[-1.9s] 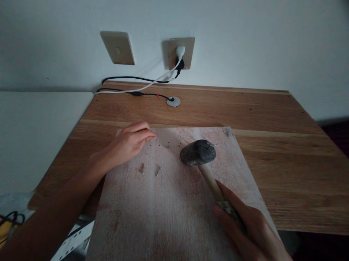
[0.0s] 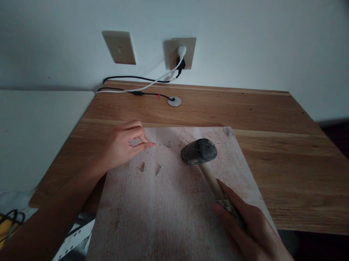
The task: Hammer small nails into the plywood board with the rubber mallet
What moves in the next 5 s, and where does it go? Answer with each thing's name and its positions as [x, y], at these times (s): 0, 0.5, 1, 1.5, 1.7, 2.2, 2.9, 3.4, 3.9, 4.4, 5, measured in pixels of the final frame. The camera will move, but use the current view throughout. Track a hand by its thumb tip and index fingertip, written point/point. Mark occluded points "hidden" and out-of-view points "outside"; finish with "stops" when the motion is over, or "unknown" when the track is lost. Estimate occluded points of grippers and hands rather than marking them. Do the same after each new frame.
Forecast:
left hand: [156, 143]/[143, 147] [156, 141]/[144, 149] [155, 142]/[148, 145] [154, 143]/[145, 146] [152, 140]/[151, 145] [153, 141]/[141, 146] [151, 139]/[145, 146] [146, 136]/[148, 140] [152, 140]/[141, 146] [149, 135]/[146, 140] [147, 136]/[152, 139]

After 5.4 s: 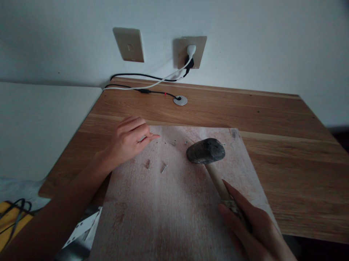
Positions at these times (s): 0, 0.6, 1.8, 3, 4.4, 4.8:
left hand: [158, 135]/[146, 141] [157, 136]/[156, 141] [158, 138]/[157, 141] [161, 141]/[154, 145] [163, 142]/[161, 139] [160, 139]/[162, 139]
right hand: [226, 215]/[223, 188] [225, 218]/[227, 187] [224, 214]/[224, 187] [224, 211]/[223, 186] stops

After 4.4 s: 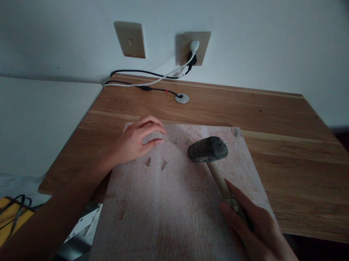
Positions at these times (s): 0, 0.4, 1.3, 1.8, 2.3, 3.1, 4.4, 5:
left hand: [164, 140]/[163, 137] [162, 137]/[163, 137] [165, 141]/[151, 146] [166, 153]/[152, 147] [159, 140]/[162, 143] [158, 143]/[156, 145] [161, 141]/[160, 142] [170, 140]/[170, 140]

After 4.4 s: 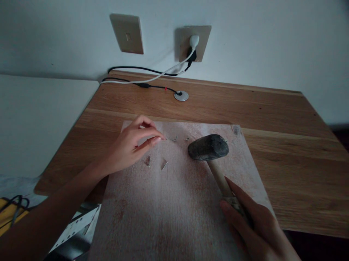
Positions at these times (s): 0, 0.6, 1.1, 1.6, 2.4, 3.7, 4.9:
black rubber mallet with wooden handle: [214, 165] [213, 164] [213, 163] [213, 163] [213, 163] [214, 163] [211, 157]
small silver nail: hidden [170, 139] [170, 139] [170, 139] [167, 131] [165, 137] [166, 137]
left hand: [160, 139]/[160, 141] [169, 139]/[170, 139] [170, 136]/[168, 138] [170, 139]/[169, 141] [166, 133]/[162, 133] [165, 137]/[166, 139] [163, 140]/[171, 126]
right hand: [223, 203]/[219, 181] [225, 203]/[221, 182] [226, 202]/[219, 182] [226, 204]/[222, 182] [227, 204]/[222, 182] [223, 202]/[221, 180] [217, 197]/[210, 172]

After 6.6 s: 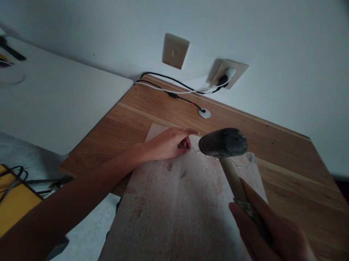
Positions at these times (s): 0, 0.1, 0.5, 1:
black rubber mallet with wooden handle: hidden hidden [209, 164] [222, 164]
left hand: [186, 149]/[200, 137] [186, 148]/[200, 137] [185, 147]/[201, 134] [186, 148]/[203, 125]

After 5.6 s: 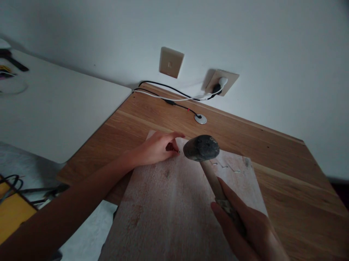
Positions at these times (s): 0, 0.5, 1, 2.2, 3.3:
black rubber mallet with wooden handle: [206, 165] [197, 166] [206, 164] [206, 177] [206, 171]
left hand: [175, 153]/[185, 140] [173, 151]/[187, 138] [175, 152]/[187, 138] [175, 152]/[188, 130] [175, 151]/[188, 138]
right hand: [219, 206]/[210, 178] [210, 203]/[205, 178] [218, 207]/[213, 179] [221, 222]/[211, 186] [222, 216]/[211, 182]

